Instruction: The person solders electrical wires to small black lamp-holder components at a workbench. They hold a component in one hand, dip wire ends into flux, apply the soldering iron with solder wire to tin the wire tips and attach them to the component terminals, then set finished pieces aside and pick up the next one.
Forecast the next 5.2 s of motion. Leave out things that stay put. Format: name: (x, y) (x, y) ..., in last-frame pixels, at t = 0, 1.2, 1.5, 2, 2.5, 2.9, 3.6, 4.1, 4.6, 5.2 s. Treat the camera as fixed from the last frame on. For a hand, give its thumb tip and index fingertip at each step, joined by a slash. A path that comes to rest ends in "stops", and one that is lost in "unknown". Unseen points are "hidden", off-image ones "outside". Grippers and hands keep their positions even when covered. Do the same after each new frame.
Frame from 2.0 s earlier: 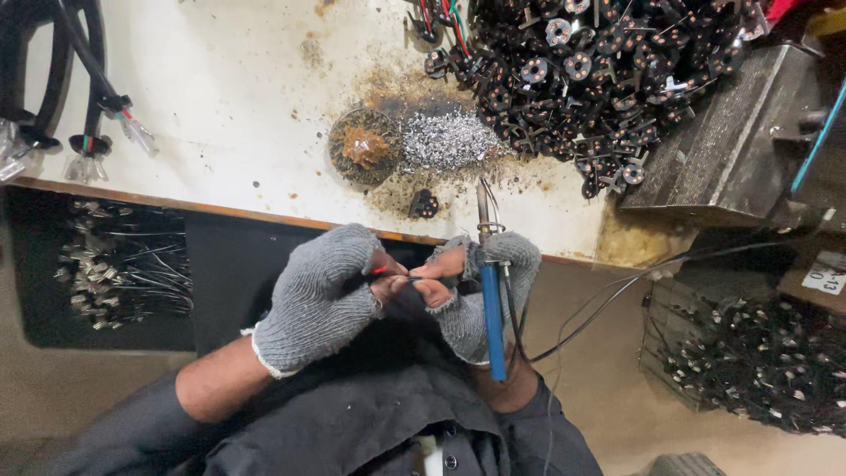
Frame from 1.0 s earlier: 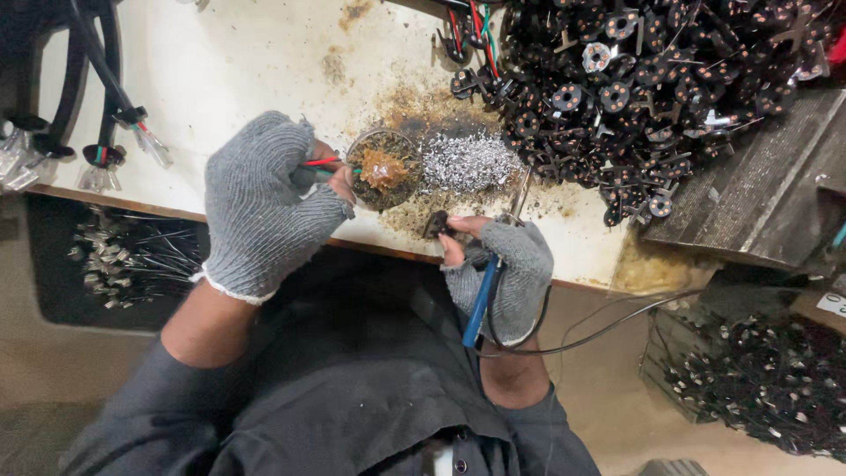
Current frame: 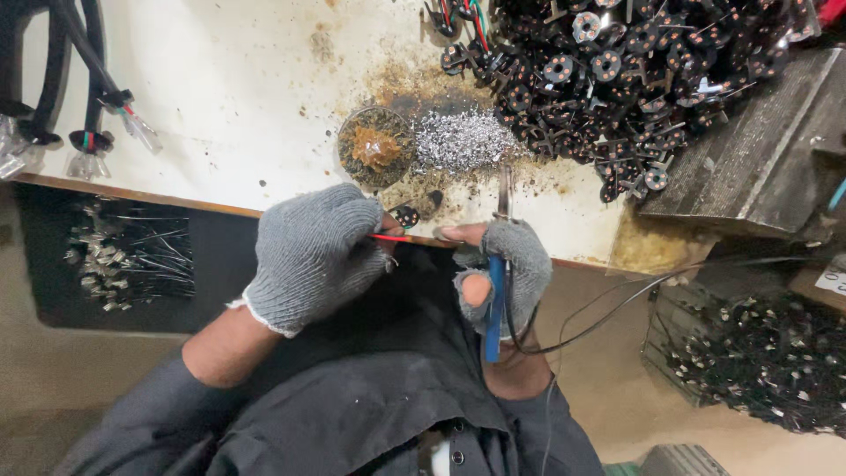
blue-handled soldering iron: (498, 271) (457, 294) (459, 290) (461, 290) (457, 296) (461, 293) (486, 250) (470, 240) (481, 265) (494, 266)
black-sleeved cable with red and green wires: (375, 238) (387, 236) (387, 235) (388, 236) (388, 237) (386, 237) (391, 234) (391, 233) (393, 249) (391, 259)
left hand: (386, 259)/(385, 231) (388, 249)/(381, 231) (392, 251)/(384, 233) (394, 253)/(387, 230) (390, 248)/(384, 231) (393, 252)/(386, 232) (388, 237)/(386, 228) (402, 243)/(378, 230) (391, 253)/(377, 242) (393, 276)/(385, 262)
right hand: (456, 290)/(455, 231) (428, 292)/(434, 271) (430, 290)/(434, 271) (438, 282)/(439, 266) (431, 300)/(433, 276) (439, 289)/(437, 274) (453, 237)/(463, 209) (408, 241)/(425, 226) (410, 250)/(418, 251) (423, 267)/(488, 238)

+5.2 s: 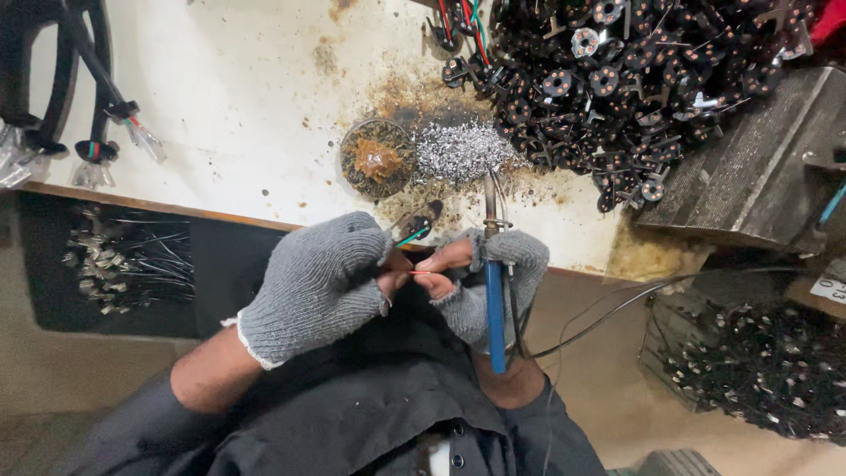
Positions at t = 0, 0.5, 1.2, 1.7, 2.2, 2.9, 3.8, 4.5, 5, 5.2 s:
blue-handled soldering iron: (493, 275) (504, 252) (501, 255) (490, 277) (450, 268) (461, 269) (460, 301) stops
small black lamp-holder disc: (418, 226) (295, 100) (321, 98) (399, 244) (404, 246) (402, 229) stops
black-sleeved cable with red and green wires: (391, 267) (284, 170) (305, 160) (364, 282) (385, 253) (390, 236) stops
left hand: (393, 284)/(385, 270) (320, 174)/(302, 174) (334, 171)/(313, 168) (377, 315)/(360, 298) (389, 281)/(375, 263) (390, 239)/(374, 239) (391, 246)/(373, 244) (396, 241)/(376, 245) stops
right hand: (423, 275)/(488, 246) (444, 235)/(509, 231) (439, 249)/(496, 232) (413, 273)/(441, 231) (403, 254)/(408, 235) (401, 247)/(421, 232) (426, 299)/(436, 269) (428, 294)/(428, 275) (437, 290)/(434, 277) (427, 300)/(428, 281)

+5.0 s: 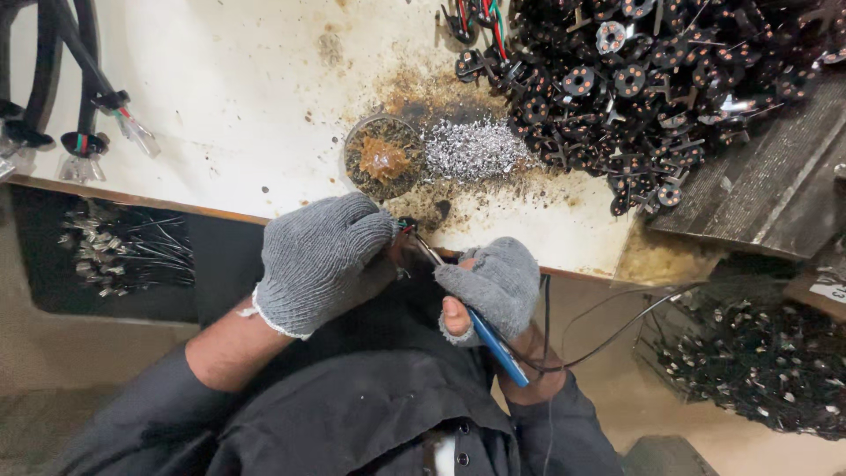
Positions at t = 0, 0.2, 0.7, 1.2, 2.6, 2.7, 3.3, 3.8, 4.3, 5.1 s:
blue-handled soldering iron: (467, 307) (461, 306) (462, 305) (487, 304) (604, 248) (610, 213) (494, 267) (479, 263) (480, 251) (497, 289)
small black lamp-holder disc: hidden hidden hidden hidden hidden hidden (421, 245) (423, 226) stops
black-sleeved cable with red and green wires: (85, 58) (85, 58) (85, 58) (85, 58) (85, 58) (85, 58) (85, 58) (85, 58) (67, 28) (399, 289)
left hand: (397, 246)/(381, 245) (397, 244)/(383, 243) (399, 240)/(379, 244) (398, 243)/(382, 241) (365, 103)/(326, 90) (415, 196)/(381, 183) (412, 271)/(398, 247) (412, 245)/(388, 238) (69, 27)/(44, 15) (358, 335)/(370, 291)
right hand: (441, 290)/(439, 277) (431, 299)/(432, 281) (437, 297)/(432, 279) (460, 297)/(468, 268) (538, 197)/(622, 203) (551, 175)/(633, 173) (433, 253)/(449, 240) (436, 232)/(444, 217) (422, 232)/(448, 218) (424, 276)/(428, 272)

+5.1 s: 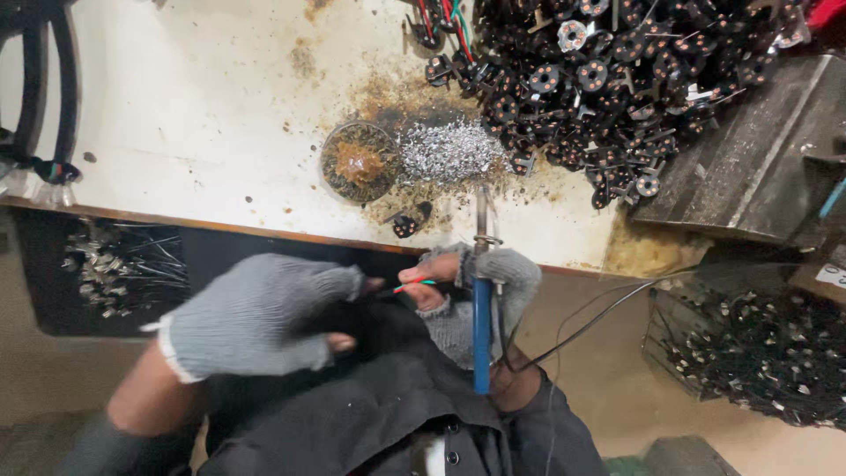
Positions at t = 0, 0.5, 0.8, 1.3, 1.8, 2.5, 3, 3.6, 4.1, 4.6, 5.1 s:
blue-handled soldering iron: (482, 288) (494, 285) (490, 276) (484, 273) (477, 274) (499, 267) (478, 254) (450, 263) (460, 288) (466, 307) (451, 311)
black-sleeved cable with red and green wires: (383, 292) (378, 287) (382, 293) (376, 269) (368, 273) (294, 232) (285, 168) (310, 251) (372, 252) (375, 254) (379, 257)
left hand: (348, 340)/(357, 296) (400, 302)/(377, 283) (391, 315)/(400, 283) (398, 280)/(386, 268) (384, 288)/(374, 271) (339, 223)/(318, 236) (334, 180)/(308, 175) (347, 257)/(329, 252) (389, 267)/(369, 249) stops
right hand: (410, 279)/(415, 275) (427, 281)/(433, 271) (424, 266)/(472, 236) (405, 271)/(424, 258) (402, 273)/(415, 262) (446, 253)/(494, 249) (421, 228)/(440, 221) (390, 246)/(422, 244) (425, 317)/(444, 255) (439, 296)/(441, 280) (427, 299)/(424, 281)

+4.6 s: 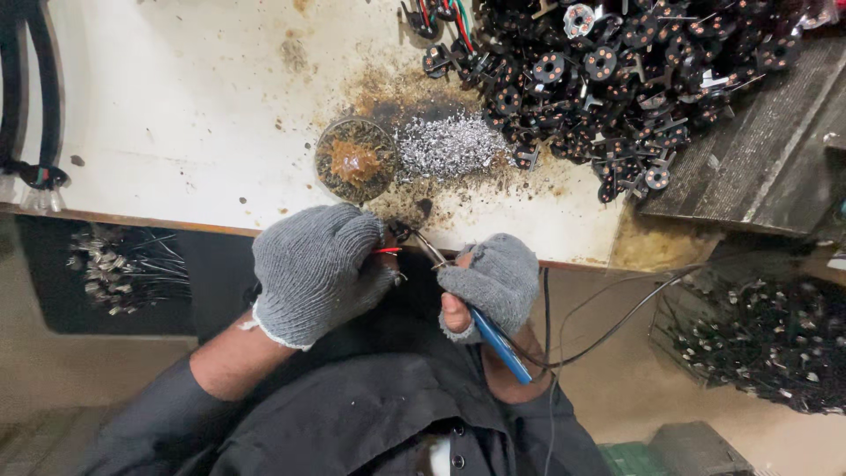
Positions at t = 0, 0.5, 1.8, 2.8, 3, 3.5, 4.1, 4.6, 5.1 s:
blue-handled soldering iron: (469, 304) (454, 308) (456, 307) (492, 269) (479, 251) (457, 252) (470, 261) (488, 277) (491, 305)
small black lamp-holder disc: (398, 230) (398, 230) (398, 230) (398, 230) (398, 230) (394, 227) (402, 235) (419, 237) (403, 228)
black-sleeved cable with red and green wires: (375, 251) (380, 254) (376, 257) (380, 249) (382, 247) (377, 247) (386, 250) (388, 264) (380, 281)
left hand: (394, 269)/(373, 244) (391, 269)/(375, 248) (384, 266)/(373, 248) (389, 262)/(372, 244) (388, 257)/(372, 243) (393, 261)/(375, 240) (373, 275)/(370, 257) (390, 276)/(393, 260) (397, 293)/(393, 272)
right hand: (441, 294)/(443, 277) (429, 296)/(426, 278) (430, 305)/(427, 282) (455, 279)/(456, 245) (430, 244)/(461, 217) (391, 265)/(446, 232) (414, 246)/(466, 235) (420, 283)/(481, 253) (419, 301)/(487, 287)

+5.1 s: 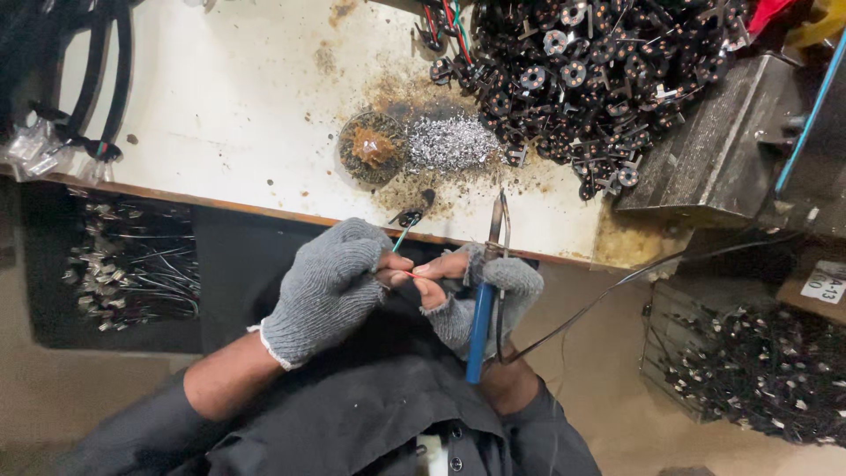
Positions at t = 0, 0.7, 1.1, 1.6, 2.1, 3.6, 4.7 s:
blue-handled soldering iron: (486, 287) (493, 236) (496, 243) (489, 240) (478, 255) (447, 256) (442, 294)
small black lamp-holder disc: (408, 217) (318, 81) (319, 99) (307, 129) (419, 235) (387, 221) (387, 222)
black-sleeved cable with red and green wires: (386, 267) (302, 142) (305, 153) (292, 206) (378, 262) (371, 229) (374, 228)
left hand: (400, 281)/(398, 261) (331, 151)/(308, 146) (340, 161)/(320, 156) (333, 192)/(313, 194) (394, 284)/(383, 272) (377, 231)/(366, 227) (381, 249)/(369, 228)
right hand: (421, 286)/(482, 269) (441, 216)/(486, 212) (441, 221)/(486, 219) (435, 216)/(479, 207) (405, 241)/(425, 215) (398, 272)/(410, 228) (417, 284)/(416, 269)

